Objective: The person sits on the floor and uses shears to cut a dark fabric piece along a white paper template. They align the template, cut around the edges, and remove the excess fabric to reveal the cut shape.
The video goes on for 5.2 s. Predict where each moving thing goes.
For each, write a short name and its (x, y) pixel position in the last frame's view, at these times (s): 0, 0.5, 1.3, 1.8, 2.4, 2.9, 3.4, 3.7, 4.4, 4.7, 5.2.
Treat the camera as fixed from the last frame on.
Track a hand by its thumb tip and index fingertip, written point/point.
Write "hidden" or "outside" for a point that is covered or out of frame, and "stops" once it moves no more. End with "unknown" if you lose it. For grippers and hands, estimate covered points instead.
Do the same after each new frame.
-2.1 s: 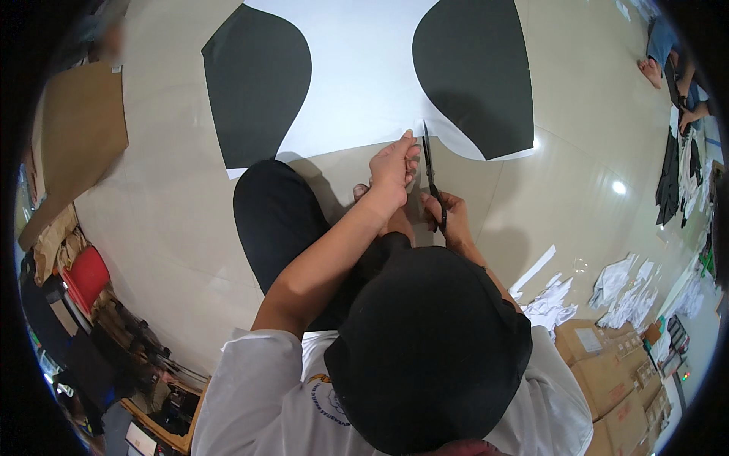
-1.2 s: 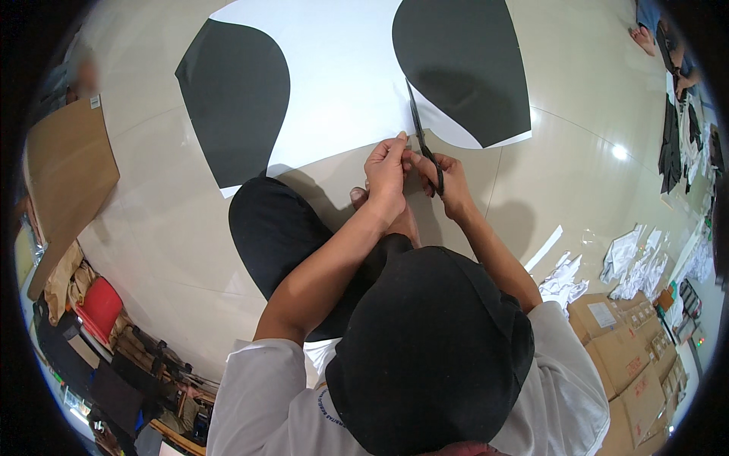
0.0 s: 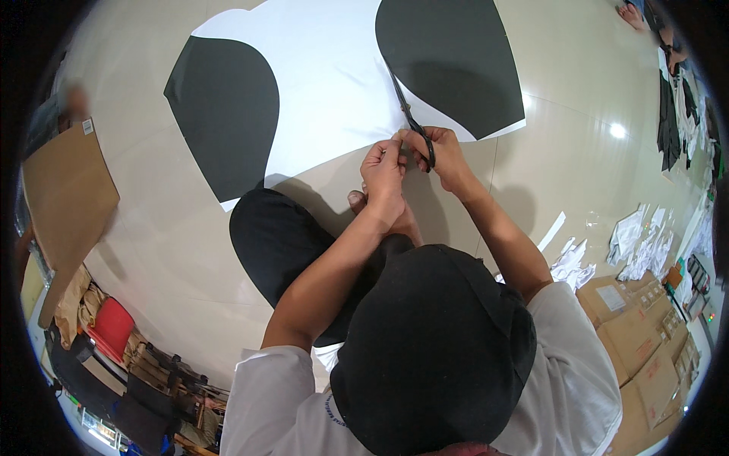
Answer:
black tailor's shears: (409, 116) (410, 118) (405, 105) (405, 105) (402, 98) (398, 91) (396, 94) (395, 94) (391, 84) stops
left hand: (395, 138)/(401, 146) (393, 140)/(400, 146) (396, 136)/(402, 145) (395, 136)/(402, 146) (395, 136)/(402, 146) (395, 137)/(402, 146) (394, 138)/(402, 145) (394, 139)/(402, 145) (392, 139)/(398, 148) (383, 140)/(390, 149) (378, 141)/(384, 150)
right hand: (403, 133)/(406, 146) (403, 134)/(407, 147) (399, 120)/(410, 136) (400, 123)/(411, 137) (396, 112)/(406, 129) (390, 105)/(400, 121) (388, 108)/(397, 122) (387, 109)/(396, 122) (382, 96)/(392, 113) (380, 98)/(388, 114) (376, 95)/(383, 111)

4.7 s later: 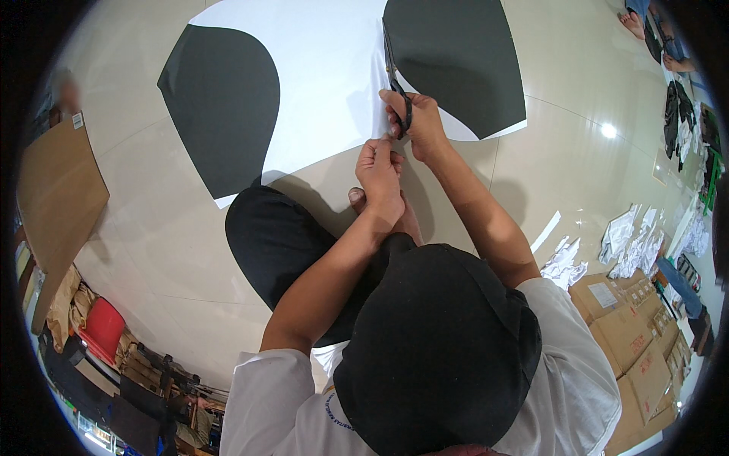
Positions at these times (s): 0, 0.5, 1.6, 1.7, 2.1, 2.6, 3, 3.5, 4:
black tailor's shears: (393, 80) (391, 79) (387, 62) (388, 52) (390, 43) (392, 15) (389, 4) (511, 92) (517, 221)
left hand: (385, 136)/(392, 146) (379, 137)/(386, 147) (380, 138)/(386, 146) (382, 138)/(388, 146) (384, 137)/(390, 146) (388, 136)/(393, 145) (389, 136)/(393, 143) (409, 132)/(401, 122) (404, 149)/(381, 105)
right hand: (384, 94)/(391, 111) (380, 90)/(386, 107) (380, 72)/(385, 90) (383, 63)/(389, 82) (385, 53)/(394, 68) (380, 13)/(389, 29) outside (495, 90)/(514, 117) (495, 205)/(508, 220)

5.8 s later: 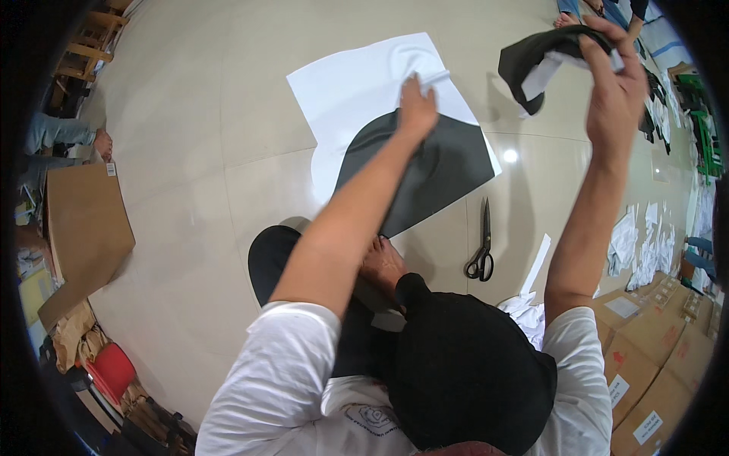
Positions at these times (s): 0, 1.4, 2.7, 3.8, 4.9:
dark sleeve piece with narrow white border: (547, 57) (340, 146) (342, 102) (365, 143) (367, 142)
large white sheet with dark sleeve panel: (393, 123) (355, 75) stops
left hand: (433, 89)/(413, 71) (300, 128)/(334, 102) (265, 157)/(266, 154) (302, 193)/(300, 198) (297, 191)/(288, 199)
right hand: (589, 42)/(589, 21) (412, 160)/(369, 166) (419, 69)/(437, 56) (449, 129)/(462, 119) (445, 124)/(458, 115)

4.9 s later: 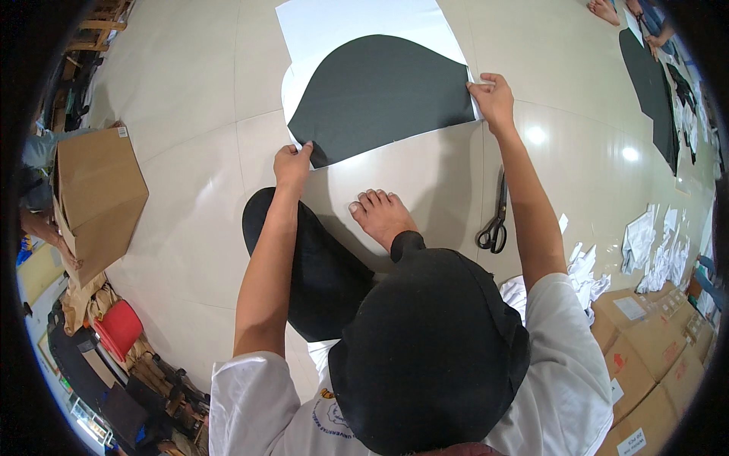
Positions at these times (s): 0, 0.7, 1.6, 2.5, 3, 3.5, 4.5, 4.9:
left hand: (309, 143)/(301, 152) (289, 90)/(283, 94) (300, 129)/(292, 126) (301, 127)/(292, 126) (311, 144)/(302, 141) (307, 151)/(300, 147) stops
right hand: (468, 85)/(483, 77) (458, 44)/(470, 34) (474, 80)/(484, 67) (479, 80)/(486, 70) (475, 89)/(485, 73) (477, 93)/(487, 79) stops

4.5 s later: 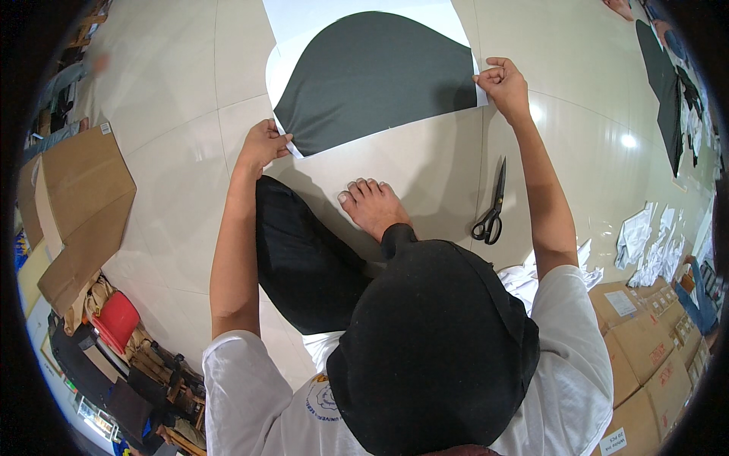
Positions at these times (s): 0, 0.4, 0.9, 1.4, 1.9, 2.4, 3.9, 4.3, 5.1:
left hand: (291, 136)/(287, 131) (293, 135)/(286, 134) (293, 131)/(285, 135) (293, 129)/(285, 135) (290, 130)/(284, 134) (286, 120)/(282, 130) (284, 56)/(278, 61) (285, 55)/(278, 61) (286, 65)/(277, 64)
right hand: (475, 77)/(488, 64) (475, 77)/(487, 63) (476, 77)/(488, 64) (470, 74)/(481, 61) (476, 74)/(487, 63) (477, 73)/(487, 63) (458, 26)/(472, 16) stops

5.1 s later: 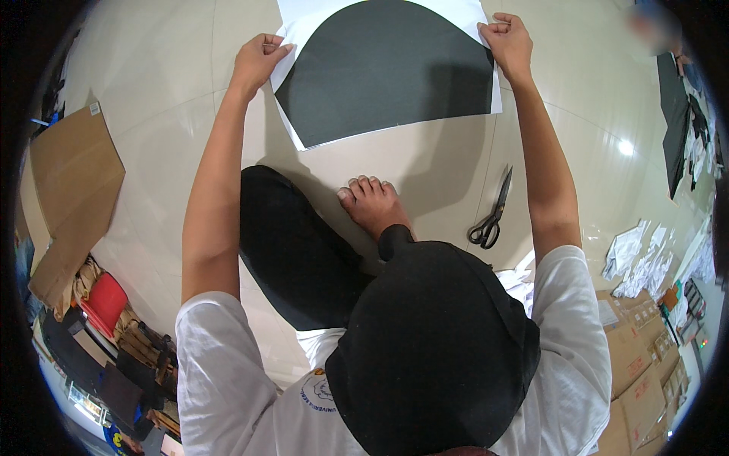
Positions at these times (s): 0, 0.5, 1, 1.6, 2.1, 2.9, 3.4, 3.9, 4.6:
left hand: (291, 47)/(280, 45) (289, 104)/(280, 100) (293, 123)/(285, 113) (294, 119)/(292, 111) (296, 122)/(288, 117) (297, 126)/(288, 121) (296, 127)/(284, 122) (297, 126)/(285, 120) (299, 114)/(292, 119)
right hand: (479, 25)/(497, 17) (481, 39)/(500, 26) (490, 56)/(504, 43) (490, 56)/(503, 45) (489, 57)/(505, 45) (490, 67)/(504, 51) (493, 71)/(506, 56) (493, 70)/(508, 56) (488, 84)/(497, 87)

